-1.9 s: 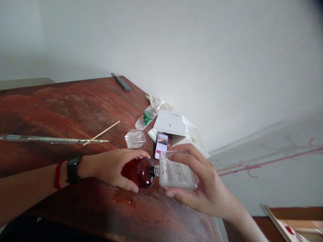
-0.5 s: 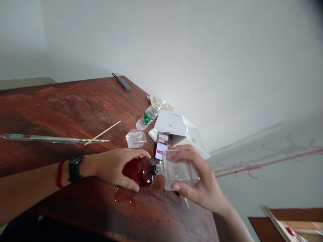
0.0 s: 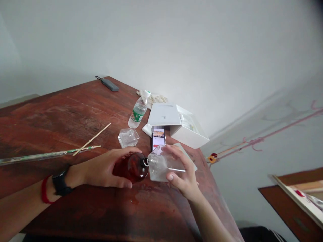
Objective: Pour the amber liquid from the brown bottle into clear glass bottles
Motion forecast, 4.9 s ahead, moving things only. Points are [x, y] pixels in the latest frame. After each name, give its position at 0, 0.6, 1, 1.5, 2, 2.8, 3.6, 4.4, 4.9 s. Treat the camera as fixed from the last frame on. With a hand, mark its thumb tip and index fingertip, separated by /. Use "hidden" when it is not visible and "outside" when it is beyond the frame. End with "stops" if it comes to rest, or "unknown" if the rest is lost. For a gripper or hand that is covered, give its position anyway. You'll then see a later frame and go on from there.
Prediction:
clear square glass bottle: [163, 166] [153, 161] [151, 163] [149, 161] [148, 163] stops
round brown bottle: [132, 167] [131, 164] [130, 161] [128, 157] stops
left hand: [133, 190]/[144, 155] [131, 180]/[136, 150] [134, 173]/[134, 145] [131, 168]/[132, 141] [132, 165]/[131, 140] stops
right hand: [166, 176]/[165, 147] [158, 167]/[151, 148] [145, 172]/[150, 154] [146, 168]/[152, 146] [143, 176]/[150, 155] stops

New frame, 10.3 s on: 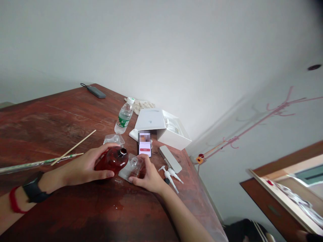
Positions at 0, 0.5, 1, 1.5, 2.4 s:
clear square glass bottle: [131, 169] [131, 169] [127, 169] [129, 166] [133, 160]
round brown bottle: [113, 161] [113, 160] [111, 158] [112, 162] [96, 136]
left hand: [114, 174]/[121, 149] [113, 175]/[121, 148] [113, 169]/[118, 143] [110, 178]/[118, 148] [102, 141]/[90, 122]
right hand: [128, 182]/[136, 160] [128, 182]/[136, 161] [126, 182]/[134, 156] [127, 179]/[134, 154] [134, 165]/[142, 147]

